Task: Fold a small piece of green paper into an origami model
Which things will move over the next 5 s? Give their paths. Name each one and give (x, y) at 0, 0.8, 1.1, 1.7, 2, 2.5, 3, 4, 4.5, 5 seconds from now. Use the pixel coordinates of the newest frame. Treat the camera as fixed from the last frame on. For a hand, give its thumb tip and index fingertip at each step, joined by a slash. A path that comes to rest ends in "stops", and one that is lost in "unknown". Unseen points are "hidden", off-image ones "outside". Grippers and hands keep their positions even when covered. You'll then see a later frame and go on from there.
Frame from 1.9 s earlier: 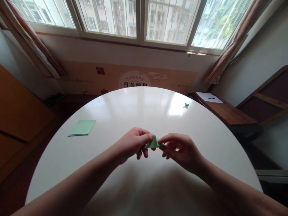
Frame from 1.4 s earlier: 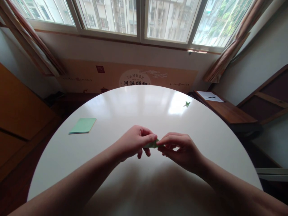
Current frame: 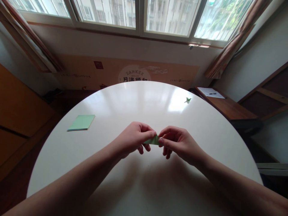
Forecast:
folded green paper triangle: (153, 141) (153, 141) (154, 142) (155, 142) (156, 142) (156, 143) (156, 142) (163, 145) (159, 140) (156, 132)
left hand: (158, 136)/(157, 140) (158, 135)/(156, 140) (158, 135)/(156, 140) (159, 134)/(157, 140) (158, 134)/(157, 140) (158, 136)/(157, 142) (158, 136)/(157, 142) (160, 139)/(160, 145) (158, 133)/(158, 139) (155, 126)/(155, 132)
right hand: (158, 142)/(159, 140) (160, 143)/(157, 138) (160, 143)/(157, 140) (160, 144)/(158, 140) (160, 140)/(161, 140) (160, 142)/(161, 142) (160, 144)/(161, 143) (159, 141)/(162, 143) (164, 147)/(166, 146) (166, 131)/(162, 128)

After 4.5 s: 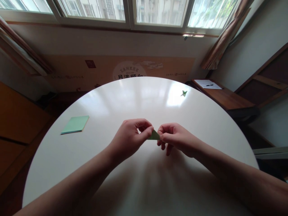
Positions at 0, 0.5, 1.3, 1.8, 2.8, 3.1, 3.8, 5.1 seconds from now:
folded green paper triangle: (154, 136) (150, 128) (150, 132) (150, 132) (151, 133) (153, 136) (155, 138) (148, 129)
left hand: (152, 129)/(153, 135) (149, 121)/(149, 128) (151, 125)/(152, 131) (151, 126)/(152, 132) (153, 128)/(152, 133) (154, 131)/(154, 135) (157, 134)/(157, 138) (150, 123)/(149, 128)
right hand: (159, 142)/(161, 141) (160, 126)/(156, 123) (158, 138)/(154, 136) (158, 138)/(155, 131) (156, 134)/(154, 132) (154, 133)/(154, 138) (154, 138)/(159, 139) (159, 125)/(159, 130)

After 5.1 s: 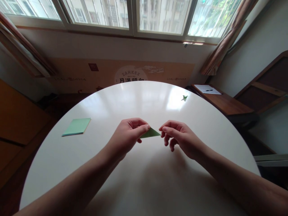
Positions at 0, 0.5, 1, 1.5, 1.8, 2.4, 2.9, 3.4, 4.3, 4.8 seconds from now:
folded green paper triangle: (151, 133) (152, 139) (156, 136) (161, 146) (163, 143) (163, 142) (157, 133) (159, 141) (163, 130) (162, 136)
left hand: (153, 127)/(151, 132) (156, 132)/(154, 138) (156, 132)/(156, 137) (158, 142)/(158, 147) (160, 139)/(160, 146) (161, 139)/(157, 145) (157, 134)/(153, 140) (156, 139)/(155, 142) (145, 138)/(147, 141) (159, 136)/(157, 141)
right hand: (161, 129)/(161, 134) (157, 136)/(159, 143) (158, 135)/(161, 141) (161, 141)/(162, 143) (163, 138)/(165, 140) (159, 136)/(165, 139) (158, 132)/(161, 138) (156, 137)/(157, 138) (166, 125)/(165, 127) (161, 133)/(160, 133)

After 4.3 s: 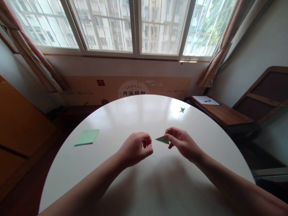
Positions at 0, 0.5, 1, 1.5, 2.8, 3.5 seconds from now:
folded green paper triangle: (163, 140) (162, 145) (159, 149) (158, 155) (149, 137) (148, 133)
left hand: (148, 147)/(149, 149) (159, 145)/(158, 149) (159, 146)/(159, 149) (159, 150)/(160, 153) (148, 131)/(146, 135) (147, 128)/(144, 133)
right hand: (165, 135)/(164, 137) (161, 142)/(160, 142) (160, 147)/(161, 149) (160, 152)/(161, 154) (164, 136)/(162, 135) (161, 138)/(157, 138)

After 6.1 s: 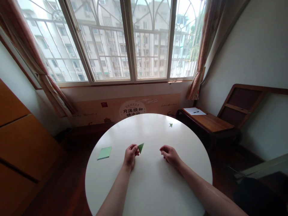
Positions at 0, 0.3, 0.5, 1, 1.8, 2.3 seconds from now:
folded green paper triangle: (140, 148) (140, 148) (140, 147) (140, 148) (141, 148) (140, 156)
right hand: (159, 151)/(159, 150) (159, 150)/(159, 151) (159, 150)/(159, 151) (159, 150)/(159, 150) (159, 153)/(158, 150) (171, 160)/(166, 152)

